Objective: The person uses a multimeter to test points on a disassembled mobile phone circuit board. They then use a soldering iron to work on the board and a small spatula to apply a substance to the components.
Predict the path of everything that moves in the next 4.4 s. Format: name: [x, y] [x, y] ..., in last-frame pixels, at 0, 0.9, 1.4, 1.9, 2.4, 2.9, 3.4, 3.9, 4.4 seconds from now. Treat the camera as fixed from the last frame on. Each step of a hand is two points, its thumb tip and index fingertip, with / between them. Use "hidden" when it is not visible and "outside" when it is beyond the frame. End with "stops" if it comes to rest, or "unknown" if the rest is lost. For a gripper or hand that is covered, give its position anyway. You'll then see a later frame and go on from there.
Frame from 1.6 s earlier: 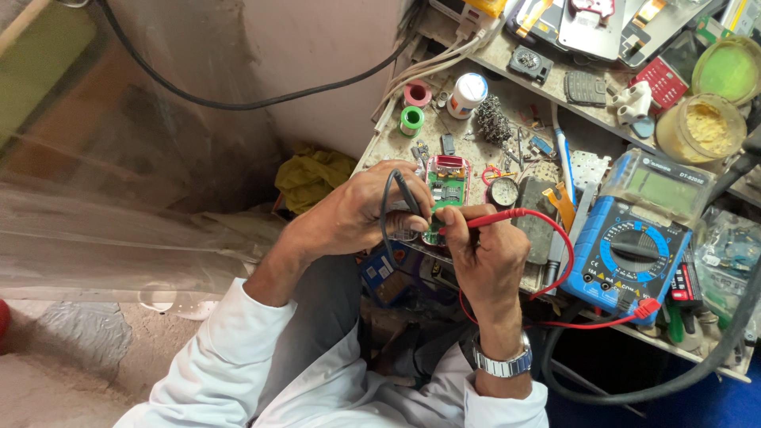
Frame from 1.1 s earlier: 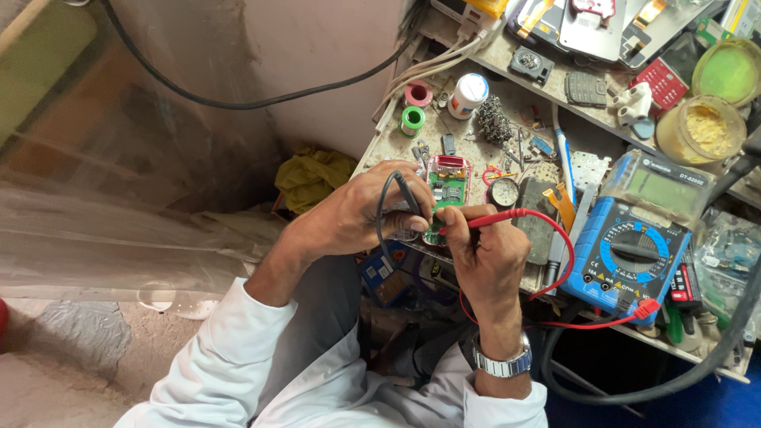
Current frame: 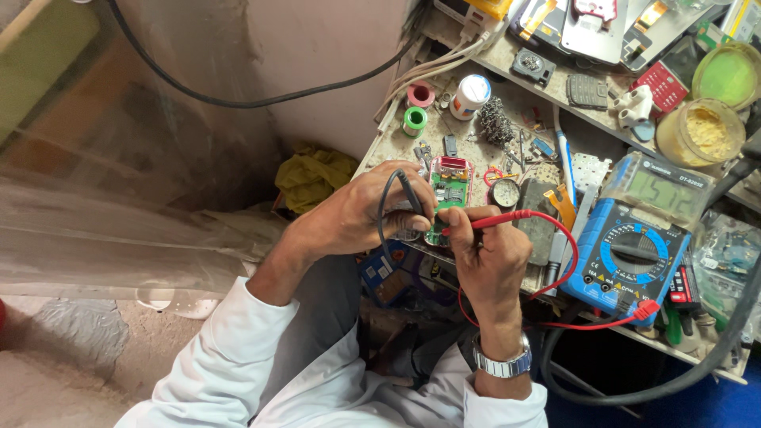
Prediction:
red multimeter probe with lead: [490, 221] [487, 221] [505, 233] [499, 230] [502, 224] [467, 364] [483, 367] stops
black multimeter probe with lead: [411, 195] [404, 189] [400, 185] [393, 201] [332, 280] [310, 327] [323, 321] [319, 321] [317, 322]
left hand: [426, 231]/[425, 212] [425, 220]/[424, 203] [425, 216]/[426, 198] [425, 210]/[429, 195] [357, 264]/[352, 254] [315, 312]/[320, 298] [333, 314]/[330, 303] [327, 318]/[325, 307] [326, 319]/[323, 307]
right hand: [449, 209]/[456, 214] [449, 211]/[454, 215] [476, 216]/[469, 215] [479, 213]/[476, 215] [474, 203]/[473, 201] [450, 353]/[449, 339] [470, 349]/[475, 344] stops

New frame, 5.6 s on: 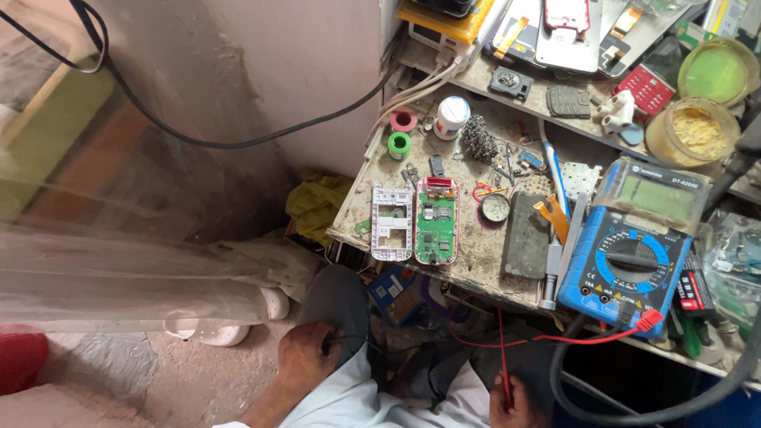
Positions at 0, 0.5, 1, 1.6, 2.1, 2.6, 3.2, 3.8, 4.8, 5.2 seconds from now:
blue digital multimeter: [636, 246] [636, 246] [636, 246] [636, 246] [636, 246] [636, 246] [632, 242] outside outside [402, 406]
red multimeter probe with lead: [507, 385] [511, 381] [523, 378] [519, 375] [546, 395] [549, 404] hidden hidden hidden hidden
left hand: [336, 339]/[332, 330] [343, 325]/[340, 312] [364, 341]/[356, 304] [360, 349]/[365, 335] [356, 354]/[374, 333] [355, 351]/[372, 334] [357, 350]/[372, 334] [359, 356]/[372, 338] [384, 398]/[400, 373] [387, 394]/[393, 361]
right hand: [493, 365]/[502, 360] [498, 357]/[508, 352] [515, 360]/[524, 358] [513, 361]/[524, 357] [531, 376]/[547, 366] [614, 358]/[630, 372] [550, 272]/[646, 264] outside outside outside/[440, 425]

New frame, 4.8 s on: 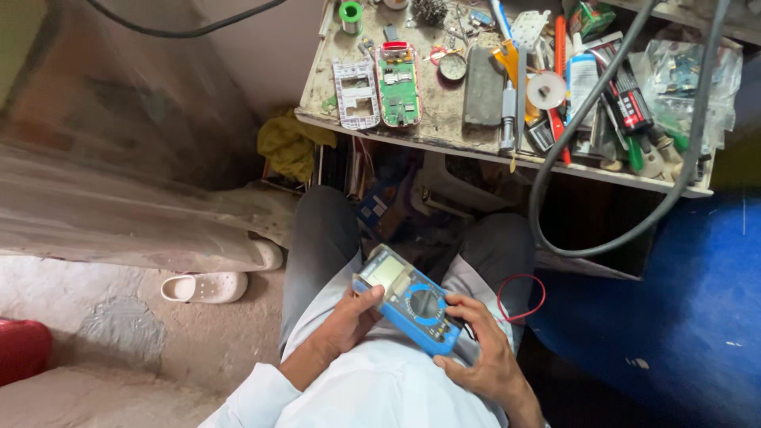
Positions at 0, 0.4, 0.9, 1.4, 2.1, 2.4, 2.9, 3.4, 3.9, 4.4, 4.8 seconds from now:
blue digital multimeter: [408, 300] [394, 282] [401, 261] [421, 253] [421, 266] [423, 261] [408, 257] [411, 256] [444, 333] [431, 245] [458, 347]
left hand: [378, 288]/[390, 272] [380, 282]/[382, 260] [398, 277]/[396, 249] [418, 277]/[412, 238] [417, 284]/[412, 241] [419, 282]/[410, 244] [402, 276]/[397, 238] [416, 293]/[408, 230] [409, 342]/[459, 300] [410, 251]/[414, 222] [428, 333]/[467, 303]
right hand: [436, 360]/[448, 310] [418, 345]/[430, 297] [432, 321]/[448, 288] [430, 285]/[450, 267] [425, 289]/[433, 283] [429, 280]/[438, 280] [434, 303]/[466, 270] [451, 347]/[457, 324] [497, 349]/[510, 335] [471, 359]/[468, 350] [497, 292]/[496, 291]

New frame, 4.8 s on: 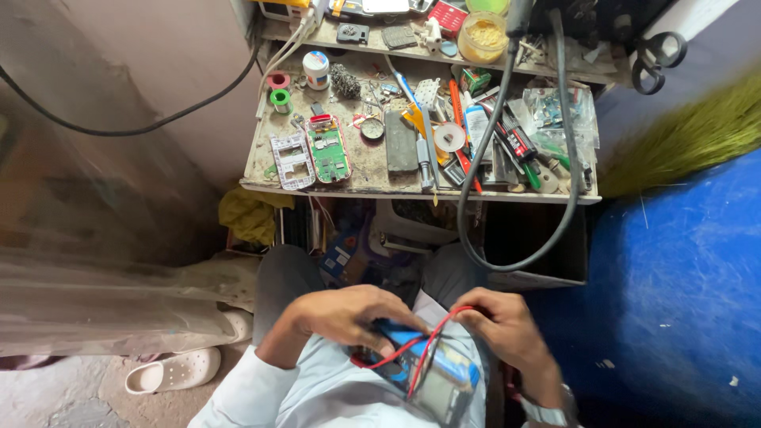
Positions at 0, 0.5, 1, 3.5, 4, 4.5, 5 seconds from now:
blue digital multimeter: [419, 371] [425, 335] [417, 360] hidden hidden hidden hidden
red multimeter probe with lead: [460, 372] [469, 377] [435, 356] hidden hidden hidden hidden
left hand: [392, 364]/[424, 329] [418, 322]/[415, 310] [418, 334]/[426, 325] unknown
right hand: [456, 316]/[456, 315] [467, 395]/[462, 389] [446, 360]/[432, 337] [396, 123]/[409, 114] [419, 200]/[432, 185] [437, 302]/[448, 286] [381, 285]/[388, 263]

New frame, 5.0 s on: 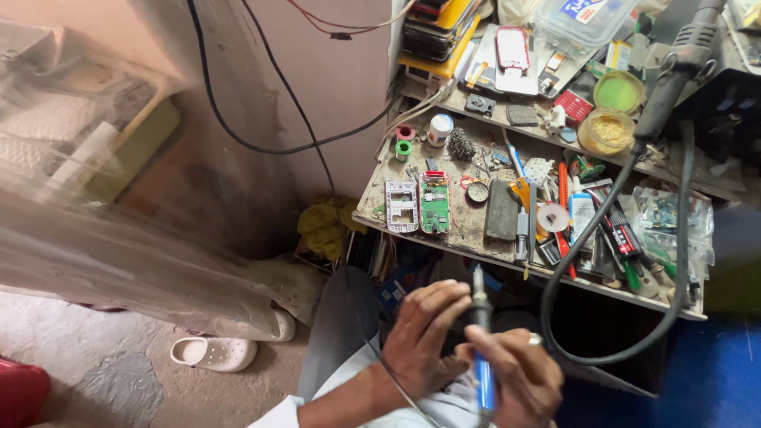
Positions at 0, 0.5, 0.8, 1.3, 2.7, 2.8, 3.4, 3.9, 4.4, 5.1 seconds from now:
blue-handled soldering iron: [482, 347] [521, 312] [496, 303] [499, 300] [500, 292] [500, 292] [502, 291] [506, 291] [506, 287] [511, 284]
left hand: [466, 350]/[463, 308] [415, 258]/[413, 233] [421, 240]/[422, 221] [423, 240]/[423, 228] [423, 240]/[422, 230] [423, 239]/[422, 230] [421, 238]/[421, 230] [422, 237]/[424, 226] [422, 236]/[423, 226] [423, 231]/[427, 210]
right hand: [464, 345]/[482, 329] [512, 303]/[526, 287] [483, 296]/[490, 274] [482, 287]/[489, 277] [474, 281]/[477, 266] [474, 281]/[478, 267] [477, 281]/[479, 267] [482, 280]/[486, 264] [480, 279]/[482, 262] [486, 277]/[490, 257]

